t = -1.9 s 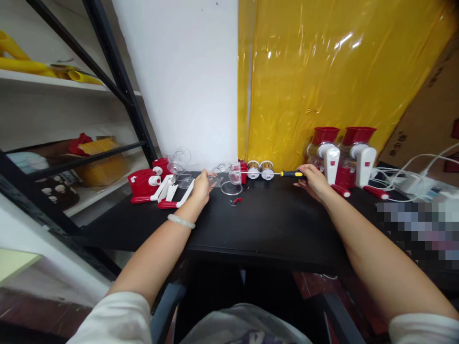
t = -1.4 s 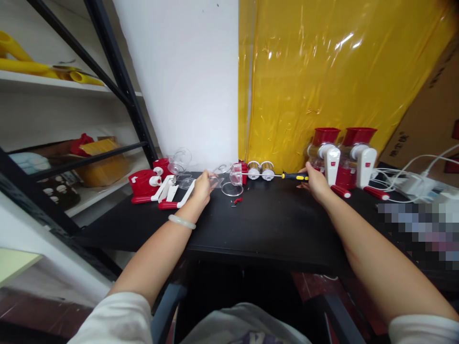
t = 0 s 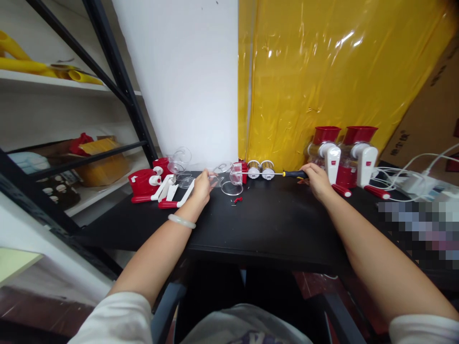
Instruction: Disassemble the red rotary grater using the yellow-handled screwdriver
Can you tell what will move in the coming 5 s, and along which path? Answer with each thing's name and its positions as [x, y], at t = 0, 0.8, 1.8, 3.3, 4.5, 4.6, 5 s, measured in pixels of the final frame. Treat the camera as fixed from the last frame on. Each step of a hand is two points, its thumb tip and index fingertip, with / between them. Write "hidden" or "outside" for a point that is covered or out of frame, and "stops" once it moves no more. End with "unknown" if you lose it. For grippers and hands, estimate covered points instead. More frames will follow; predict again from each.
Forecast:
right hand: [300, 169]/[301, 172] [300, 170]/[301, 173] [301, 171]/[300, 173] [298, 164]/[297, 172] [300, 164]/[303, 168] [303, 167]/[306, 165] [305, 159]/[301, 170]

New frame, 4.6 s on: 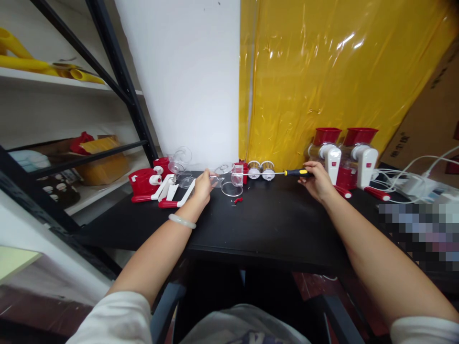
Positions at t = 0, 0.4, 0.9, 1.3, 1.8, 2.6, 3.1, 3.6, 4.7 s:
right hand: [303, 168]/[307, 166] [306, 160]/[302, 171] [310, 159]/[305, 169] [302, 167]/[306, 167] [300, 166]/[304, 170] [303, 169]/[307, 169] [300, 166]/[304, 171] [304, 162]/[302, 172] [303, 162]/[304, 174]

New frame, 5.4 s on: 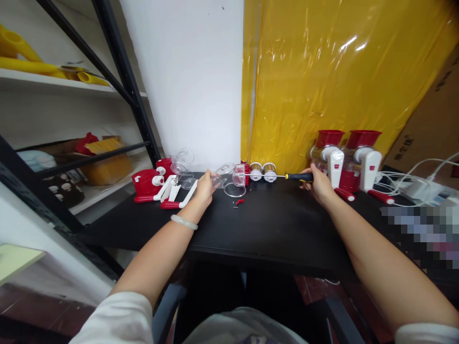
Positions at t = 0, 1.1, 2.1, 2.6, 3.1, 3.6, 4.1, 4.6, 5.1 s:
right hand: [306, 163]/[305, 173] [306, 171]/[308, 169] [301, 170]/[307, 168] [306, 164]/[304, 172] [310, 173]/[309, 167] [310, 163]/[306, 170] [306, 165]/[307, 170] stops

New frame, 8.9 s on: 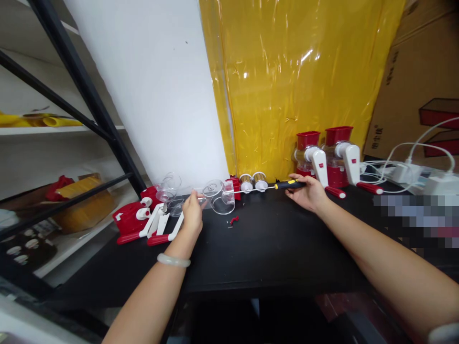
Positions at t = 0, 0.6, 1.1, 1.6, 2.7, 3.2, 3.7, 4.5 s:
yellow and black screwdriver: [275, 186] [275, 185] [271, 187] [269, 188] [271, 192] [269, 190] [277, 198] [278, 198]
right hand: [295, 177]/[292, 177] [295, 172]/[293, 178] [293, 173]/[289, 181] [286, 189]/[286, 182] [285, 198]/[282, 192] [277, 193]/[278, 192] [288, 202]/[289, 201] [289, 206]/[288, 204]

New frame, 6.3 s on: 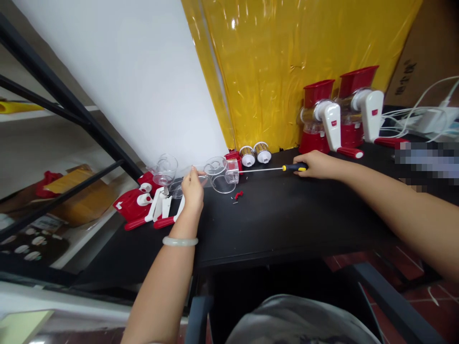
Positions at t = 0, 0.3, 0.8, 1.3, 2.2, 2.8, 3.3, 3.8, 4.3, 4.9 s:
right hand: [296, 174]/[296, 173] [293, 173]/[289, 169] [293, 172]/[285, 165] [293, 172]/[285, 167] [298, 172]/[283, 168] [292, 176]/[294, 172] [294, 175]/[283, 167] [290, 177]/[294, 173] [293, 176]/[280, 167] [293, 174]/[289, 169]

